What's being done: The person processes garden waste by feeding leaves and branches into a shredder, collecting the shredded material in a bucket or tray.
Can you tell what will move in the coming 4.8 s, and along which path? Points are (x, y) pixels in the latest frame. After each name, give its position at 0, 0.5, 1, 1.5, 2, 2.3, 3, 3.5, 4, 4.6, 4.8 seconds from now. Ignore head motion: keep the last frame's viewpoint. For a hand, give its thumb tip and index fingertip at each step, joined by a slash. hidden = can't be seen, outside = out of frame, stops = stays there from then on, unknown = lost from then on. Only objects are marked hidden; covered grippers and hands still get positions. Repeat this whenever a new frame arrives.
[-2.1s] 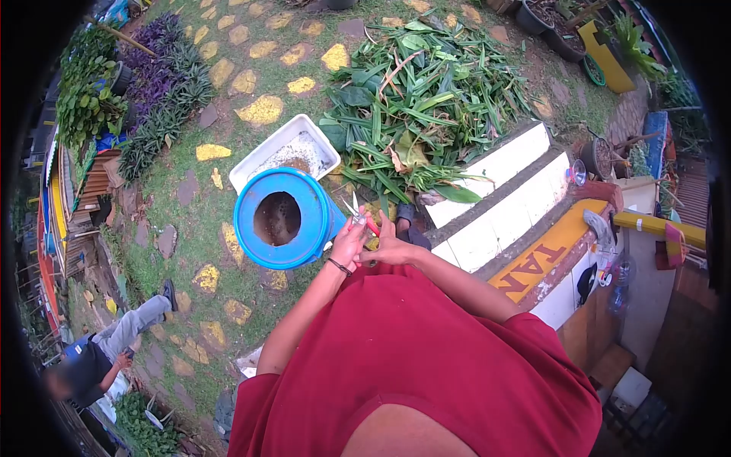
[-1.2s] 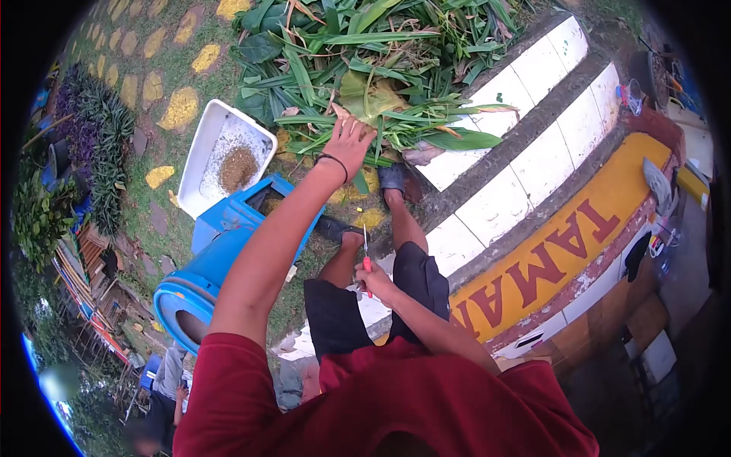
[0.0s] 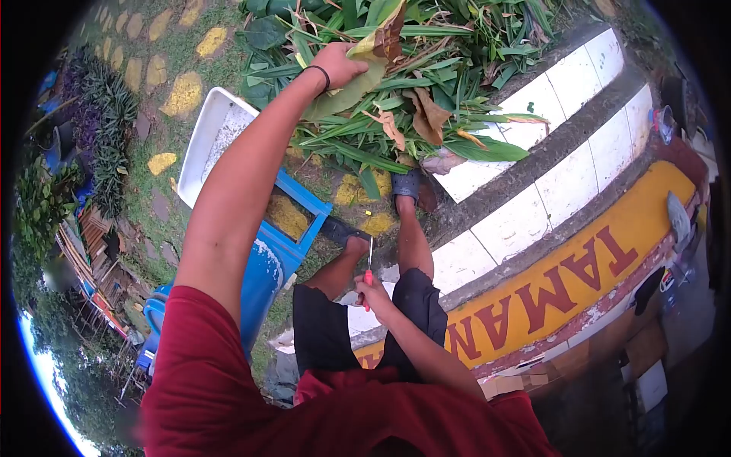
red-handled pruning shears: (369, 275) (415, 284) (428, 333) (394, 401) (398, 418) (384, 417) (395, 408) (379, 406) (363, 398) (362, 356) (376, 300)
broad yellow-green leaves: (361, 63) (97, 140) (137, 396) (168, 369) (170, 385) (166, 379) (172, 371) (177, 368) (183, 391) hidden hidden
left hand: (365, 70)/(361, 57) (96, 176)/(122, 122) (139, 398)/(130, 381) (175, 369)/(161, 361) (191, 399)/(174, 375) (185, 389)/(172, 373) (171, 376)/(171, 369) (172, 371)/(165, 359) (170, 390)/(165, 380) (302, 378)/(306, 361) (303, 295)/(304, 276)
right hand: (357, 288)/(355, 280) (398, 298)/(398, 285) (412, 348)/(416, 334) (379, 411)/(389, 393) (383, 424)/(394, 410) (369, 423)/(380, 406) (379, 413)/(390, 398) (367, 413)/(380, 398) (354, 411)/(373, 389) (349, 367)/(361, 360) (362, 312)/(368, 309)

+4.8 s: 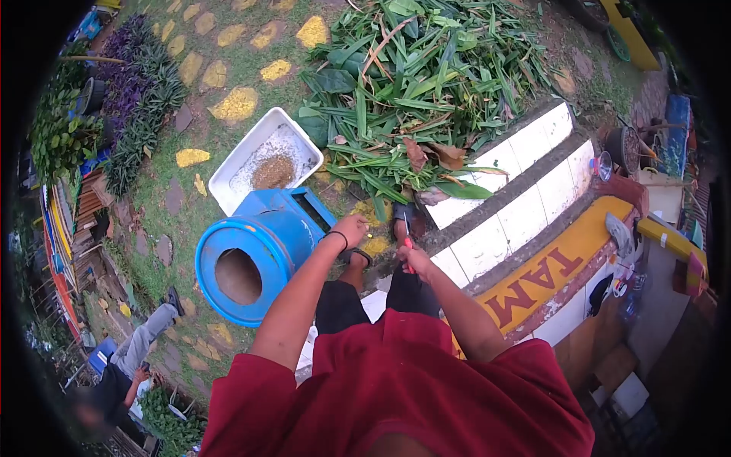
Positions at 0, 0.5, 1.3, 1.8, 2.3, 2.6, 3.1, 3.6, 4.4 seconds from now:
red-handled pruning shears: (408, 242) (464, 157) (448, 171) (412, 166) (440, 129) (451, 125) (450, 161) (463, 173) (381, 317)
dry brown leaves: (443, 155) (444, 155) (402, 172) (376, 178) (355, 195) (363, 206) (385, 195) (205, 257) (248, 256)
leafy green sprig: hidden (428, 163) (428, 163) (417, 166) (431, 143) (443, 142) (429, 165) (429, 184) (329, 326)
left hand: (367, 229)/(366, 222) (415, 153)/(397, 158) (400, 157)/(399, 156) (368, 164)/(366, 163) (350, 199)/(354, 198) (358, 209)/(360, 207) (359, 193)/(355, 187) (181, 290)/(173, 280) (243, 300)/(241, 287)
right hand: (399, 249)/(400, 252) (452, 160)/(460, 163) (438, 172)/(439, 175) (415, 175)/(423, 166) (440, 140)/(447, 133) (452, 134)/(458, 124) (438, 166)/(445, 164) (448, 187)/(453, 179) (356, 330)/(359, 303)

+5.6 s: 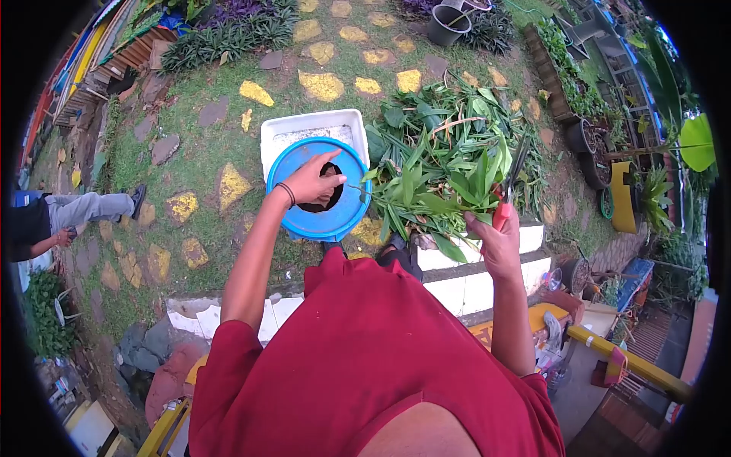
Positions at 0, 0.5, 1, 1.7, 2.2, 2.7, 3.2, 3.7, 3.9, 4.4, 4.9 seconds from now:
red-handled pruning shears: (505, 203) (389, 121) (411, 131) (434, 244) (428, 256) (429, 256) (433, 268) (436, 279) (437, 282) (436, 255) (411, 248)
leafy green sprig: (451, 194) (354, 153) (331, 110) (270, 143) (266, 168) (247, 165) (320, 168) (327, 175) stops
left hand: (340, 181)/(339, 153) (348, 161)/(368, 145) (317, 135)/(327, 132) (299, 160)/(303, 151) (288, 169)/(289, 165) (275, 175)/(277, 169) (306, 205)/(301, 187) (344, 224)/(340, 212) (374, 255)/(369, 256) (386, 246)/(379, 252) (401, 209)/(384, 222)
right hand: (465, 215)/(477, 183) (382, 149)/(396, 131) (403, 156)/(415, 122) (424, 258)/(431, 240) (419, 268)/(424, 254) (421, 268)/(427, 255) (424, 278)/(431, 268) (428, 289)/(436, 280) (430, 291)/(438, 281) (431, 259)/(428, 260) (409, 247)/(404, 247)

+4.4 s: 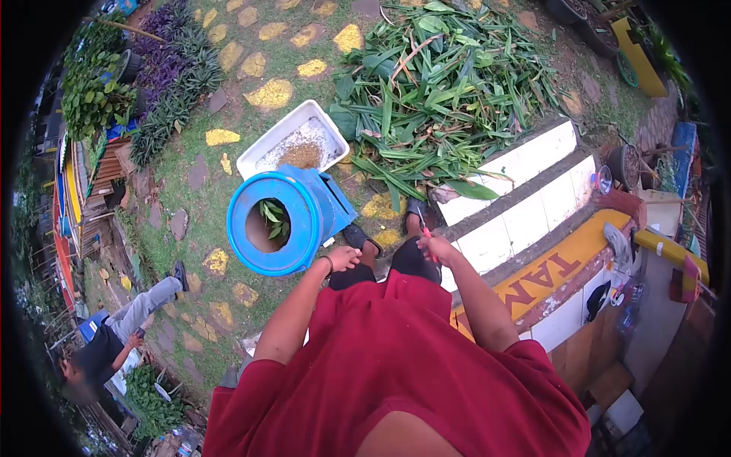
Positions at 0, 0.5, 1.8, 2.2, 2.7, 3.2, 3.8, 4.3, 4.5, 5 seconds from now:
red-handled pruning shears: (426, 232) (412, 221) (402, 227) (419, 224) (473, 190) (464, 150) (424, 160) (408, 145) (397, 159) (368, 226)
bunch of long green leaves: (394, 160) (394, 160) (416, 161) (399, 151) (388, 115) (391, 129) (402, 201) (329, 198) (223, 221) (140, 286)
left hand: (360, 249)/(360, 254) (386, 184)/(379, 202) (412, 156)/(409, 160) (394, 140)/(394, 142) (392, 108)/(400, 103) (398, 121)/(405, 125) (415, 208)/(420, 212) (356, 221)/(362, 200) (253, 239)/(251, 232) (143, 301)/(138, 289)
right hand: (419, 241)/(420, 240) (406, 223)/(406, 223) (399, 228)/(396, 228) (415, 224)/(413, 224) (466, 192)/(467, 187) (459, 152)/(455, 146) (410, 170)/(412, 160) (389, 163)/(394, 149) (378, 180)/(383, 153) (351, 250)/(358, 218)

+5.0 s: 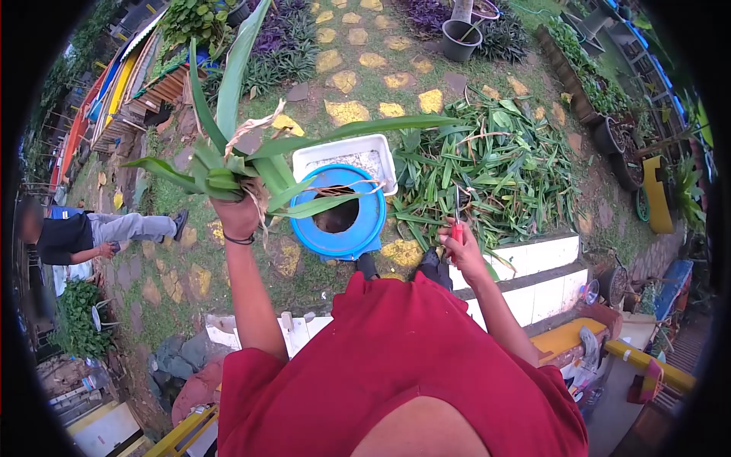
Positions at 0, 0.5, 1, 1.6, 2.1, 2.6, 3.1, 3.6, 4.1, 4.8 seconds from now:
red-handled pruning shears: (458, 227) (417, 242) (423, 259) (352, 224) (353, 225) (353, 226) (394, 249) (412, 268) (421, 268) (353, 245)
bunch of long green leaves: (234, 171) (298, 184) (335, 201) (334, 198) (338, 187) (314, 141) (274, 159) (268, 160) (257, 170) (258, 189)
left hand: (236, 183)/(235, 170) (314, 180)/(309, 176) (339, 213)/(336, 204) (333, 223)/(327, 209) (341, 153)/(327, 142) (317, 144)/(317, 141) (279, 164)/(280, 161) (276, 175)/(277, 171) (276, 192)/(277, 184) (304, 205)/(304, 200)
right hand: (443, 238)/(448, 222) (405, 255)/(413, 237) (410, 269)/(419, 252) (357, 227)/(366, 214) (361, 231)/(363, 217) (355, 237)/(361, 220) (391, 262)/(400, 243) (404, 279)/(416, 261) (412, 278)/(424, 262) (355, 253)/(347, 250)

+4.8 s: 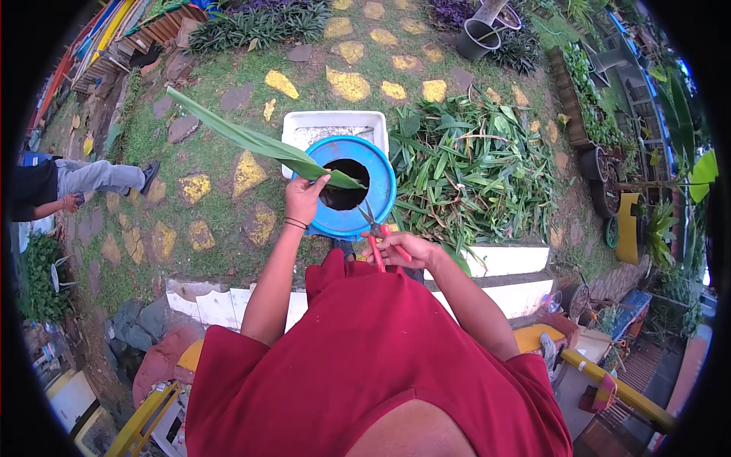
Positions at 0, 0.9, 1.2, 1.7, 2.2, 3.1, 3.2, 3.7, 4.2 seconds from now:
red-handled pruning shears: (376, 231) (375, 219) (361, 229) (357, 229) (371, 209) (401, 202) (410, 209) (378, 187) (422, 213)
bunch of long green leaves: (274, 149) (253, 169) (269, 163) (276, 179) (298, 133) (393, 177) (402, 183) (363, 168) (328, 188)
left hand: (327, 177)/(327, 171) (295, 181)/(295, 179) (310, 181)/(311, 179) (313, 200)/(313, 195) (330, 184)/(328, 179) (372, 228)/(369, 219) (376, 233)/(375, 216) (381, 187)/(390, 158) (333, 182)/(339, 176)
right hand: (381, 240)/(365, 234) (363, 214)/(363, 223) (354, 236)/(354, 241) (344, 221)/(347, 230) (361, 217)/(361, 218) (375, 206)/(383, 196) (383, 208)/(390, 199) (358, 183)/(364, 169) (406, 214)/(410, 205)

